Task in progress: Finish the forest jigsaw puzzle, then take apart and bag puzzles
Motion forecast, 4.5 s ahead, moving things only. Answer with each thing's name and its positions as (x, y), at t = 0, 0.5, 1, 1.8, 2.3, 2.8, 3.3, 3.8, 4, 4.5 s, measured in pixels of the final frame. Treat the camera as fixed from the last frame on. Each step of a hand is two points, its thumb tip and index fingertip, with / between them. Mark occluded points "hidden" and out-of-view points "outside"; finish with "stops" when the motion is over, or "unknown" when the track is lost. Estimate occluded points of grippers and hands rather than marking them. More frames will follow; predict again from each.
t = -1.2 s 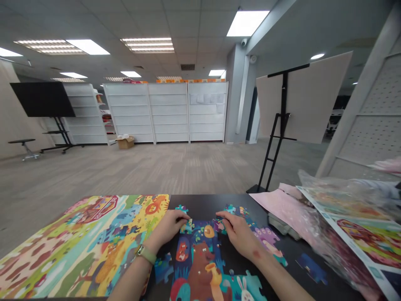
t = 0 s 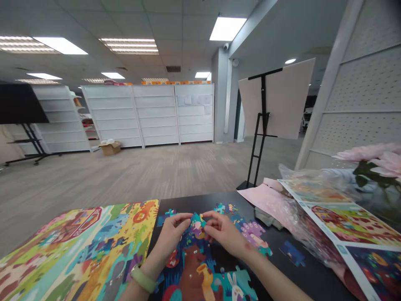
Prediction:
yellow-green leafy puzzle piece: (197, 222) (212, 221) (202, 219) hidden hidden hidden (189, 227) (202, 219) (215, 220) (215, 220)
purple and teal puzzle piece: (198, 233) (196, 233) (194, 234) (209, 230) (209, 229) (210, 229) (200, 273) (200, 273) (200, 273) (197, 265)
left hand: (193, 219)/(194, 217) (189, 215)/(188, 219) (194, 224)/(195, 223) (192, 233)/(195, 230) (192, 234)/(195, 233) (194, 237)/(196, 231) (189, 224)/(190, 215) (196, 224)/(192, 223) (192, 230)/(192, 225) (200, 280)/(203, 262)
right hand: (204, 225)/(201, 219) (217, 221)/(213, 218) (205, 227)/(205, 215) (215, 235)/(212, 230) (212, 232)/(208, 230) (213, 232)/(208, 228) (206, 252)/(203, 248) (207, 220)/(208, 223) (217, 216)/(217, 221) (218, 216)/(216, 221)

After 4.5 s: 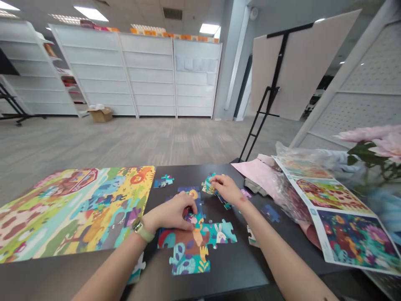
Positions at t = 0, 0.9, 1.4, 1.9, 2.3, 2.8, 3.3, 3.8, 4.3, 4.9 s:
yellow-green leafy puzzle piece: (209, 186) (223, 261) (234, 276) (279, 269) (288, 258) (299, 246) stops
purple and teal puzzle piece: (190, 217) (187, 209) (186, 209) (123, 198) (102, 229) hidden hidden hidden hidden hidden
dark puzzle piece with orange figure: (224, 177) (224, 177) (224, 177) (224, 177) (224, 177) (224, 177) (224, 177) (224, 177) (227, 177) (226, 187)
left hand: (192, 228)/(195, 215) (184, 215)/(191, 204) (184, 213)/(191, 203) (132, 200)/(131, 190) (107, 232)/(107, 223) outside/(233, 281) (138, 252)/(145, 235) (151, 243)/(154, 230) (148, 239)/(151, 229) (144, 237)/(146, 230)
right hand: (212, 182)/(209, 186) (230, 253)/(220, 250) (243, 290)/(236, 280) (289, 285)/(281, 274) (270, 248)/(266, 237) (258, 253)/(258, 239) (260, 245)/(262, 233) (264, 241)/(263, 230) (226, 180)/(226, 175) (221, 190)/(218, 188)

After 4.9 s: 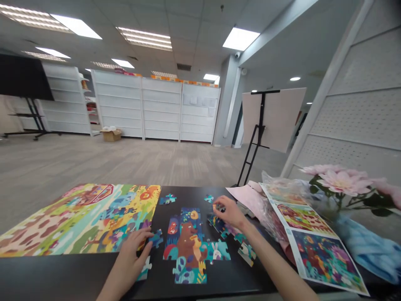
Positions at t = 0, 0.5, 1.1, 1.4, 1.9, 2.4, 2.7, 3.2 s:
dark puzzle piece with orange figure: (219, 207) (215, 214) (205, 221) stops
dark blue puzzle piece: (257, 233) (257, 233) (257, 233) (257, 233) (257, 233) (257, 233) (248, 229) (232, 222)
right hand: (214, 208)/(213, 207) (215, 217)/(210, 214) (209, 223)/(205, 220) (207, 226)/(203, 226) (205, 226)/(202, 225) (212, 219)/(206, 216) (246, 202)/(238, 198) (237, 230)/(229, 218)

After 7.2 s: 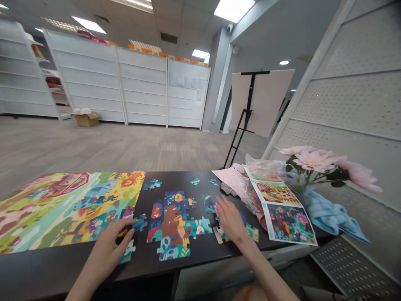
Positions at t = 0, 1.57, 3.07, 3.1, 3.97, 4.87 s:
purple puzzle piece with rabbit head: (128, 252) (128, 252) (121, 264) (121, 265) (217, 250) (220, 250)
green puzzle piece with white rabbit body: (220, 235) (226, 241) (225, 244) (226, 244) (232, 240) (231, 247)
right hand: (222, 206)/(218, 197) (233, 247)/(228, 237) (231, 255)/(227, 244) (232, 255)/(228, 245) (241, 255)/(234, 248) (237, 264)/(224, 250)

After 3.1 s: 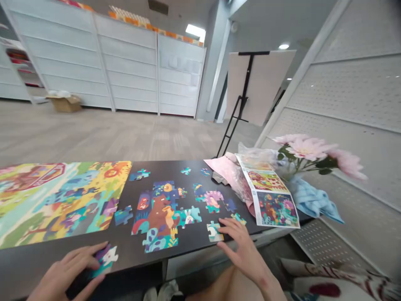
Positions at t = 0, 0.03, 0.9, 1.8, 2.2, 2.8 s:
purple puzzle piece with rabbit head: (106, 258) (106, 258) (207, 239) (210, 239) (209, 237) (198, 229)
green puzzle piece with white rabbit body: (215, 232) (216, 232) (222, 228) (221, 235) (220, 233) (208, 225)
right hand: (221, 243)/(217, 232) (221, 242)/(217, 233) (230, 242)/(224, 236) (225, 251)/(214, 239) (222, 244)/(210, 238) (207, 237)/(196, 230)

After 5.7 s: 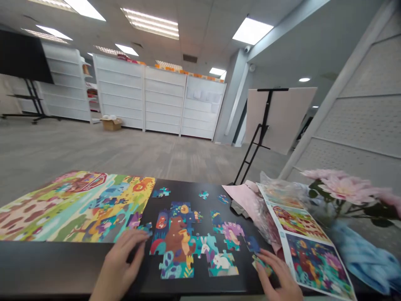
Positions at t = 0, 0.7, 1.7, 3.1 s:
teal patterned puzzle piece: (204, 195) (205, 199) (201, 242) hidden
turquoise puzzle piece: (164, 191) (164, 191) (164, 191) (175, 188)
left hand: (144, 243)/(148, 239) (122, 259)/(129, 263) (137, 253)/(141, 251) (134, 254)/(140, 259)
right hand: (260, 265)/(259, 257) (204, 202)/(204, 195) (205, 246)/(201, 244) (173, 185)/(174, 182)

